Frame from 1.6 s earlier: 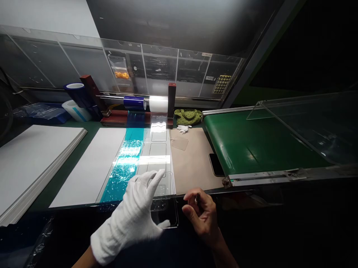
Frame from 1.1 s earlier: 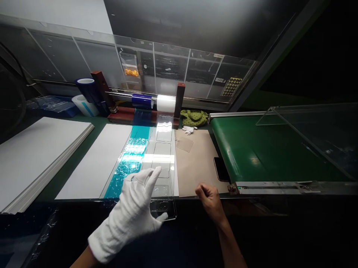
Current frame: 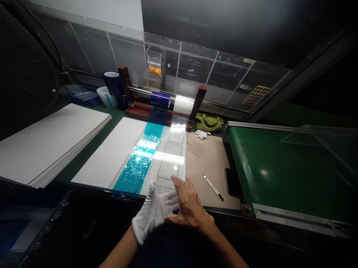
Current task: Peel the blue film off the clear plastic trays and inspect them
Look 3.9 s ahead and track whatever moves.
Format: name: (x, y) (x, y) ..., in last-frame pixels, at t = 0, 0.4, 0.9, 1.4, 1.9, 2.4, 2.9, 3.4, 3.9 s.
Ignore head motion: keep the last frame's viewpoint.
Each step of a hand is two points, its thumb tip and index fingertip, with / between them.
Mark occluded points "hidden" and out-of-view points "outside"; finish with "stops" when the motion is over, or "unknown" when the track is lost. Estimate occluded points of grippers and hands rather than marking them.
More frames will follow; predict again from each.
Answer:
clear plastic tray: (169, 194) (170, 171) (169, 171) (169, 171) (166, 175) stops
clear plastic tray: (196, 148) (196, 148) (196, 148) (196, 148) (193, 144) (193, 145) (200, 203) (224, 251) outside
left hand: (152, 180)/(183, 187) (136, 195)/(147, 193) (121, 208)/(130, 201) (119, 205)/(128, 200) (126, 200)/(133, 195) (144, 189)/(145, 181) (203, 217)/(204, 179) outside/(252, 242) outside
right hand: (166, 217)/(172, 176) (170, 185)/(173, 162) (166, 182)/(167, 162) (166, 180)/(168, 162) (189, 142)/(193, 137) (195, 140)/(192, 142) (234, 202)/(225, 201) (271, 266)/(251, 261) outside

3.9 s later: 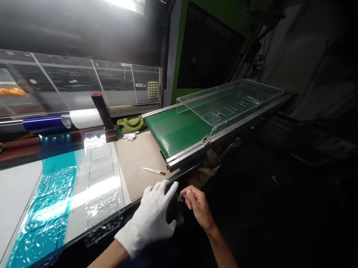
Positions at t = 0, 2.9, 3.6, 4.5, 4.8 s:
utility knife: (154, 171) (138, 192) (159, 212) (178, 219) (155, 222)
clear plastic tray: (173, 207) hidden (145, 229) (149, 226) (140, 223)
right hand: (185, 190)/(179, 198) (133, 188)/(130, 198) outside/(151, 221) (159, 262)/(167, 227) (153, 230)/(154, 224)

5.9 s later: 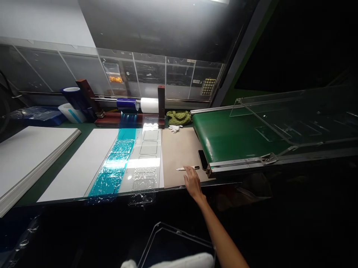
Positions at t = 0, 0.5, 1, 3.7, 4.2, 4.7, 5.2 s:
utility knife: (188, 168) (190, 168) (190, 168) (174, 164) (169, 161) (137, 170) (145, 170)
clear plastic tray: hidden hidden (190, 210) (148, 149) stops

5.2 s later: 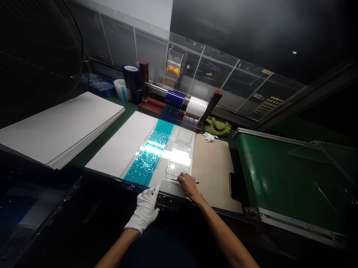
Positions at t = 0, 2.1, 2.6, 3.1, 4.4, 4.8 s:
utility knife: (185, 181) hidden hidden (176, 172) (163, 130) (170, 132)
left hand: (154, 206)/(159, 186) (166, 115)/(164, 116) (166, 117)/(165, 116) (138, 136)/(138, 133) (156, 134)/(153, 130) (157, 134)/(153, 131)

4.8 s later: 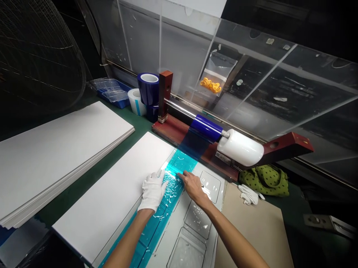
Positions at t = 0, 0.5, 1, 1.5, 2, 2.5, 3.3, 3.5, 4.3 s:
utility knife: (187, 180) (202, 190) (179, 202) (163, 204) (180, 218) (188, 234) (138, 252) (143, 256) outside
tray with blue film: (133, 253) (133, 253) (133, 253) (133, 253) (133, 253) (133, 253) (133, 253) (133, 253) outside
left hand: (167, 181)/(163, 170) (158, 190)/(153, 180) (147, 207)/(145, 198) (145, 210)/(145, 197) (145, 210)/(145, 198) (124, 224)/(117, 215) (115, 257)/(117, 238) (114, 257)/(116, 238) outside
right hand: (184, 178)/(179, 177) (201, 188)/(193, 186) (177, 200)/(167, 192) (158, 201)/(153, 196) (176, 215)/(169, 207) (192, 236)/(178, 222) (132, 248)/(126, 235) (138, 253)/(131, 239) outside

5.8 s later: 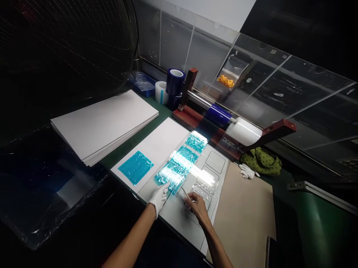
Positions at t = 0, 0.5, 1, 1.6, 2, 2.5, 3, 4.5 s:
utility knife: (188, 197) (189, 194) (191, 193) (194, 190) (195, 181) (195, 179) (202, 177) (189, 184)
tray with blue film: (171, 177) (169, 183) (137, 166) (137, 167) (137, 167) (137, 165) (137, 165) hidden
tray with blue film: (185, 157) (185, 157) (185, 157) (185, 157) (185, 157) (185, 157) hidden (136, 166)
left hand: (171, 181)/(170, 185) (162, 187)/(162, 188) (127, 164)/(126, 162) (128, 163)/(126, 162) (128, 161)/(122, 158) (174, 170)/(177, 173) unknown
right hand: (186, 197)/(187, 199) (180, 186)/(184, 187) (183, 183)/(185, 182) (192, 181)/(190, 183) (196, 180)/(195, 180) (196, 177)/(194, 178) (198, 174)/(198, 177) (180, 182)/(181, 182)

